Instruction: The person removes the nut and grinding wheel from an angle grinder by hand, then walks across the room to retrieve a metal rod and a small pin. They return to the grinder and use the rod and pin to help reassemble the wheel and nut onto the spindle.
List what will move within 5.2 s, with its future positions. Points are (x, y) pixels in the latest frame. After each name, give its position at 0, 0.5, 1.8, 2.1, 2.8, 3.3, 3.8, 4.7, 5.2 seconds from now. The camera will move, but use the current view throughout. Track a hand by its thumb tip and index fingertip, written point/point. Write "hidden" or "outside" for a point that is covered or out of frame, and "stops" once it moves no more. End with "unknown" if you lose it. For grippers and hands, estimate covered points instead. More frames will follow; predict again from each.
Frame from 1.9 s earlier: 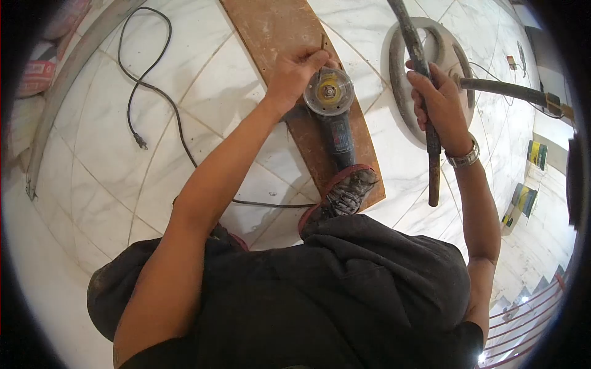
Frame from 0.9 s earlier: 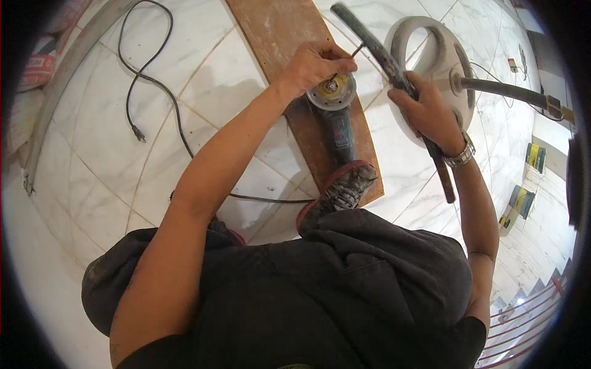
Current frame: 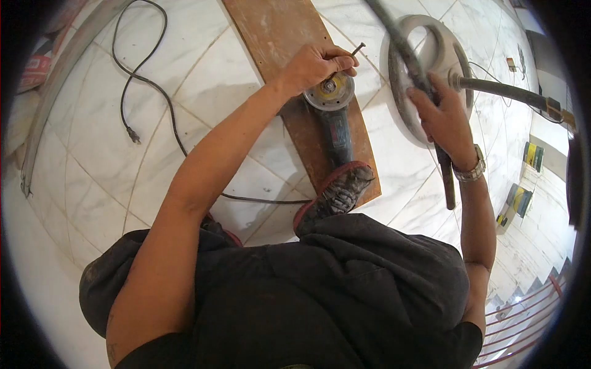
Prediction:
dark metal rod: (425, 90) (468, 84) (447, 97) (461, 87) (464, 78) (436, 85) (426, 84) (409, 104) (406, 114)
thin metal pin (nail): (348, 59) (351, 60) (348, 63) (346, 63) (342, 64) (287, 52) (314, 61) (345, 68) (347, 68)
left hand: (352, 61)/(354, 65) (354, 64)/(355, 67) (350, 67)/(350, 71) (349, 68)/(348, 72) (345, 70)/(345, 75) (296, 43)/(305, 46) (321, 53)/(327, 57) (350, 75)/(351, 71) (349, 72)/(349, 72)
right hand: (413, 93)/(416, 87) (450, 73)/(446, 78) (433, 92)/(436, 74) (445, 79)/(442, 74) (437, 85)/(435, 81) (428, 77)/(420, 77) (417, 76)/(409, 71) (404, 111)/(404, 112) (401, 119)/(401, 114)

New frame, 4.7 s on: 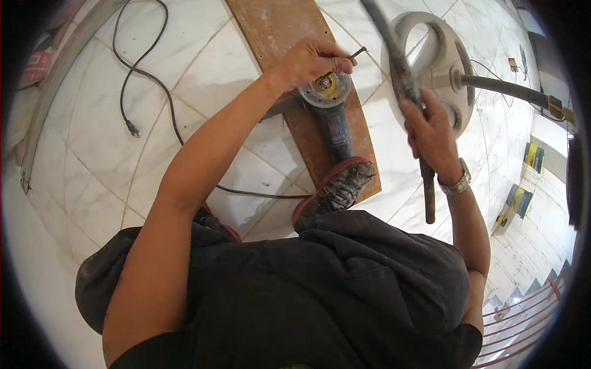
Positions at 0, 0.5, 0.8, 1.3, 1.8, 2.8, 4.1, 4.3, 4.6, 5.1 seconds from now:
dark metal rod: (411, 97) (408, 107) (437, 94) (405, 108) (433, 96) (434, 103) (419, 90) (427, 90) (408, 103) (437, 85)
thin metal pin (nail): (346, 61) (348, 61) (346, 60) (344, 62) (345, 62) (341, 63) (330, 59) (335, 61) stops
left hand: (351, 68)/(352, 65) (350, 65)/(350, 65) (349, 65)/(350, 65) (350, 67)/(349, 68) (347, 70)/(346, 69) (346, 70)/(344, 69) (336, 60)/(339, 59) (342, 64)/(344, 64) stops
right hand: (405, 103)/(405, 105) (402, 112)/(402, 107) (422, 103)/(420, 96) (401, 119)/(403, 110) (426, 105)/(426, 108) (425, 102)/(423, 104) (412, 95)/(407, 98) (417, 93)/(412, 94) (403, 108)/(406, 105) (426, 88)/(423, 89)

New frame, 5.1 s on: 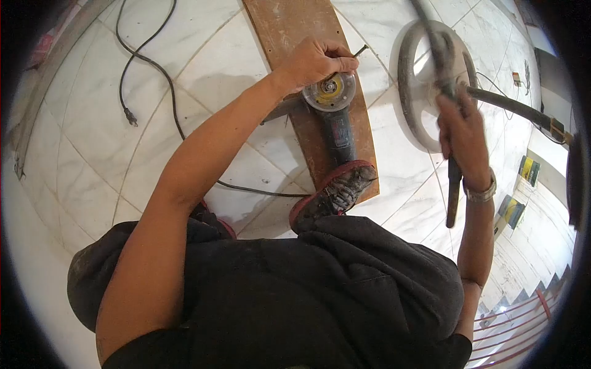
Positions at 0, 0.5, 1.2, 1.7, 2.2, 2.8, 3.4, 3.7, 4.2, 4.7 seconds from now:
dark metal rod: (450, 100) (459, 85) (387, 100) stops
thin metal pin (nail): (350, 61) (327, 60) (301, 55) (296, 64) (292, 73) stops
left hand: (355, 66)/(354, 67) (335, 43)/(337, 45) (311, 65)/(315, 57) (314, 90)/(327, 79) (311, 83)/(311, 81) stops
right hand: (439, 102)/(435, 101) (444, 87)/(439, 87) (380, 97)/(390, 93) (384, 79)/(389, 73) (332, 98)/(330, 83) (345, 90)/(336, 61) (337, 100)/(332, 81) (334, 100)/(330, 83) (333, 99)/(323, 80) (342, 100)/(325, 78)

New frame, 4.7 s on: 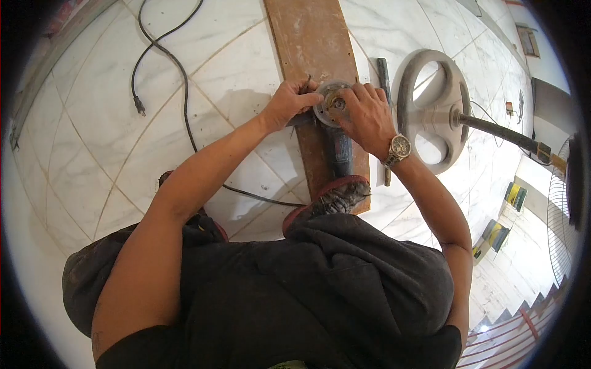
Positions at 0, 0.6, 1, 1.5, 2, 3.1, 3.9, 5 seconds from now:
thin metal pin (nail): (307, 85) (310, 85) (319, 83) (319, 84) hidden hidden hidden hidden
grey grinding wheel with yellow centre: (335, 104) (336, 104) (338, 103) (339, 104) (336, 68) (350, 54) (352, 61) (338, 44)
small round lock nut: (338, 103) (351, 96) (359, 100) (365, 104) (365, 104) hidden hidden hidden
left hand: (322, 98)/(321, 94) (324, 97)/(324, 97) (338, 100)/(337, 93) (336, 100)/(335, 95) (326, 65)/(326, 62) (346, 57)/(345, 47) (348, 56)/(351, 55) (328, 34)/(337, 33)
right hand: (349, 117)/(339, 95) (355, 101)/(348, 90) (383, 88)/(377, 95) (366, 106)/(366, 101) (366, 102)/(366, 100) (364, 68)/(362, 55) (378, 54)/(359, 52) (367, 99)/(360, 93)

